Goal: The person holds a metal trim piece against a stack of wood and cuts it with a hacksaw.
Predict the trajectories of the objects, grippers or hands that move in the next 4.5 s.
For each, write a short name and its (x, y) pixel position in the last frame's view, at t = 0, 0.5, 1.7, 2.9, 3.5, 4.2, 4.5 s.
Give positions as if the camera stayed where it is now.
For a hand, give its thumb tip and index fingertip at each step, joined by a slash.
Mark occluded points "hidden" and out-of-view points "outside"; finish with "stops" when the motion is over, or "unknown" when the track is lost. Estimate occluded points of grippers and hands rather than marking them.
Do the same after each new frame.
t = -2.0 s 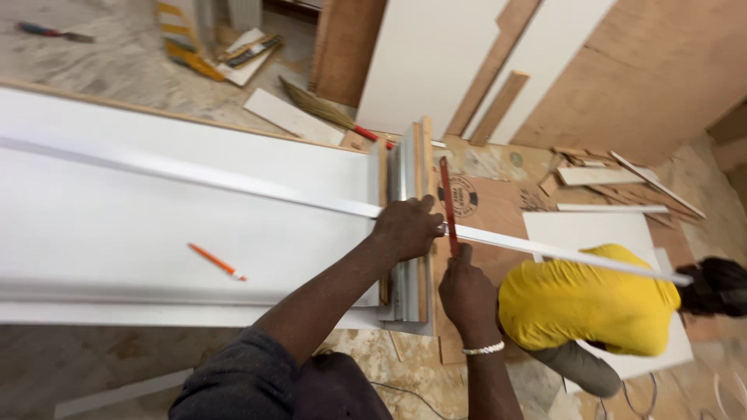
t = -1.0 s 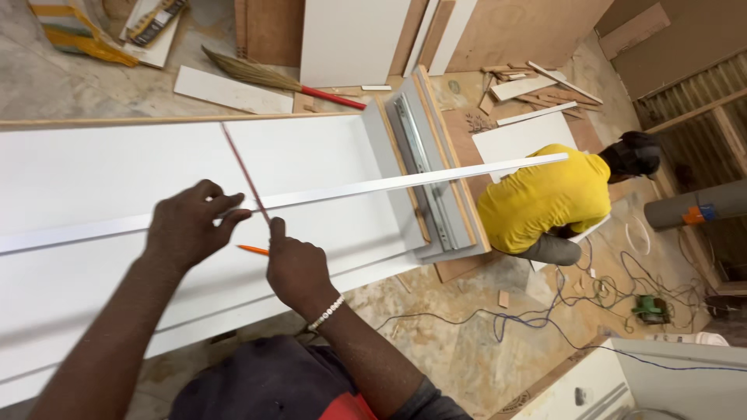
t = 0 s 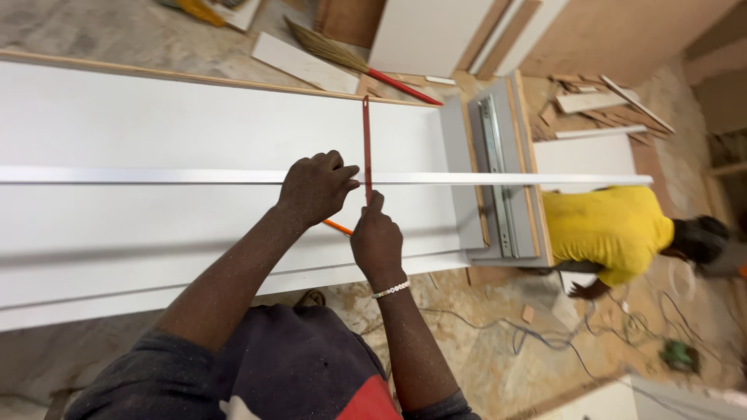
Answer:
long silver metal trim: (271, 176) (264, 171) (261, 167) (271, 169) (281, 164) (283, 163) (287, 165)
red-orange hacksaw blade: (368, 154) (354, 183) (356, 185) (366, 155) (374, 175) (396, 192) (378, 160)
left hand: (356, 187)/(352, 173) (343, 178)/(338, 168) (341, 179)/(328, 174) (355, 182)/(342, 176) (363, 176)/(353, 168) stops
right hand: (361, 211)/(372, 196) (349, 236)/(360, 220) (347, 248)/(360, 233) (362, 217)/(371, 208) (373, 228)/(381, 219) (386, 248)/(392, 242) (373, 210)/(380, 206)

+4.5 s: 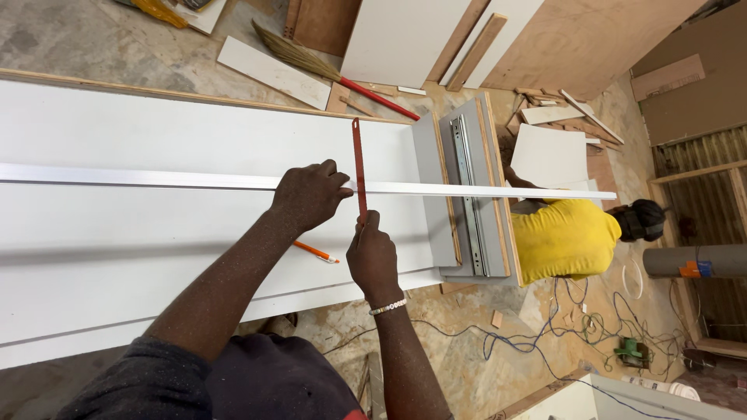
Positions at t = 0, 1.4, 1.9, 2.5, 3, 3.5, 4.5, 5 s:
long silver metal trim: (266, 182) (416, 206) (429, 212) (425, 209) (434, 206) (431, 210) (431, 210) (430, 201)
red-orange hacksaw blade: (360, 174) (512, 262) (514, 249) (524, 248) (502, 219) (489, 215) (488, 214) (504, 207)
left hand: (349, 192)/(339, 182) (476, 236)/(480, 219) (493, 234)/(499, 216) (476, 226)/(474, 221) (472, 228)/(472, 224) (469, 226)/(465, 225) (471, 224)/(468, 225) (472, 214)/(473, 211)
right hand: (356, 224)/(364, 220) (504, 255)/(499, 259) (511, 240)/(504, 240) (521, 255)/(512, 245) (497, 258)/(502, 237) (484, 256)/(496, 234) (486, 261)/(497, 235) (501, 255)/(512, 227)

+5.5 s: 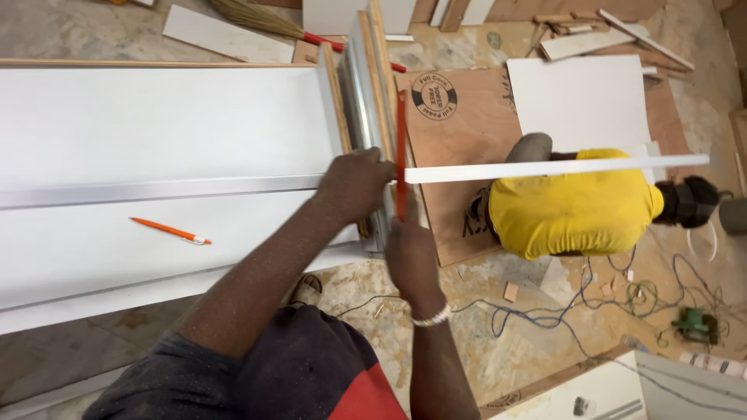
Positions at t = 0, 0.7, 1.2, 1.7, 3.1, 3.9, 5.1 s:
long silver metal trim: (306, 182) (293, 170) (286, 170) (286, 174) (264, 156) (280, 178) (277, 167)
red-orange hacksaw blade: (402, 157) (380, 153) (383, 145) (379, 143) (390, 284) (372, 134) hidden
left hand: (378, 183)/(390, 179) (369, 171)/(363, 167) (364, 181)/(371, 159) (367, 181)/(359, 169) (348, 157)/(340, 153) (361, 179)/(354, 165) (354, 170)/(354, 163)
right hand: (392, 222)/(408, 189) (379, 215)/(397, 184) (379, 207)/(397, 173) (378, 204)/(386, 201) (387, 338)/(392, 334) (375, 199)/(380, 196) (369, 241)/(375, 225)

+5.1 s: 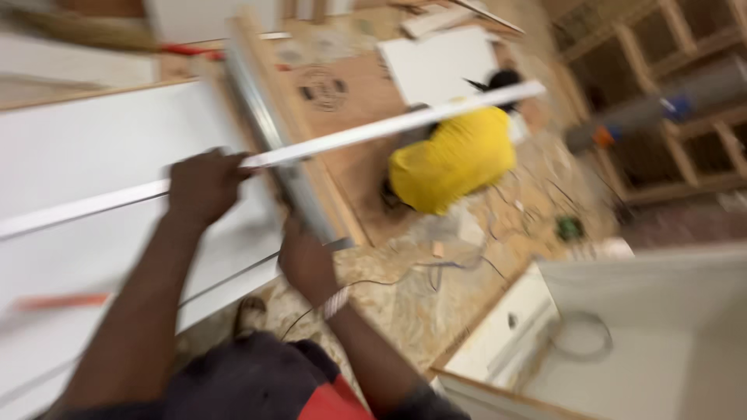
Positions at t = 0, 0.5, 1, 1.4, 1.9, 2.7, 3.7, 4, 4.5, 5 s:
long silver metal trim: (158, 189) (156, 190) (158, 198) (158, 203) (167, 197) (159, 169) (167, 193) (166, 185) (151, 189) (158, 176)
red-orange hacksaw blade: hidden (292, 222) (292, 230) (299, 162) (265, 144) (295, 218) (263, 129) (327, 284) (260, 147) (288, 142)
left hand: (251, 170)/(248, 162) (256, 177)/(249, 167) (258, 181)/(252, 166) (256, 184)/(249, 171) (263, 179)/(252, 168) (259, 155)/(248, 149) (265, 176)/(252, 164) (257, 156)/(252, 147) (249, 172)/(241, 164) (256, 167)/(256, 150)
right hand: (290, 238)/(291, 220) (308, 279)/(318, 280) (310, 283)/(310, 280) (306, 217)/(309, 217) (285, 205)/(290, 195) (309, 278)/(319, 259) (277, 187)/(287, 182) (333, 319)/(340, 310) (272, 207)/(279, 203) (292, 208)/(296, 201)

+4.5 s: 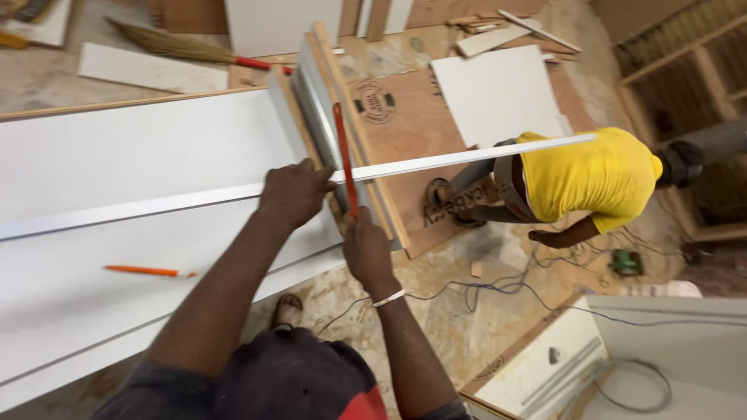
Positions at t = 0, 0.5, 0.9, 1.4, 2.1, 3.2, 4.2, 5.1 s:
red-orange hacksaw blade: (347, 163) (373, 162) (352, 159) (341, 148) (373, 307) (335, 146) stops
left hand: (334, 185)/(327, 177) (341, 181)/(342, 165) (334, 181)/(329, 169) (335, 184)/(328, 169) (331, 178)/(324, 166) (332, 187)/(324, 172) (331, 188)/(324, 173) (329, 189)/(328, 167)
right hand: (348, 220)/(355, 216) (367, 223)/(372, 217) (351, 208)/(358, 210) (347, 206)/(354, 198) (374, 357)/(376, 357) (345, 198)/(350, 201) (341, 196)/(348, 200) (340, 194)/(348, 197)

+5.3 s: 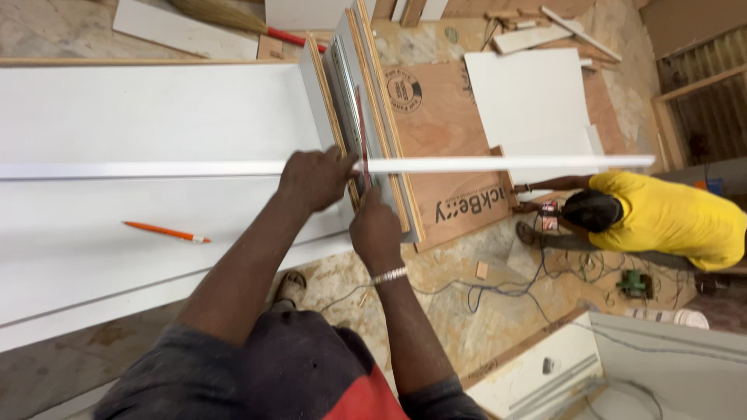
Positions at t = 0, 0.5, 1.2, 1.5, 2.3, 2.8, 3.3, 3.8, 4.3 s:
long silver metal trim: (273, 168) (271, 168) (265, 158) (268, 163) (264, 162) (269, 162) (279, 174) (267, 176) (199, 186)
red-orange hacksaw blade: (363, 140) (376, 166) (359, 283) (379, 172) (385, 251) (361, 136) (372, 175) (434, 195) (265, 214)
left hand: (353, 175)/(348, 160) (353, 173)/(345, 161) (351, 160)/(346, 149) (352, 167)/(346, 151) (348, 166)/(342, 154) (351, 169)/(348, 150) (350, 184)/(348, 173) (351, 186)/(336, 180) (304, 200)/(298, 185)
right hand: (366, 205)/(369, 204) (368, 224)/(374, 224) (372, 325)/(378, 308) (370, 228)/(375, 229) (386, 308)/(391, 311) (360, 189)/(367, 188) (369, 229)/(370, 223) (401, 235)/(391, 240) (294, 237)/(300, 221)

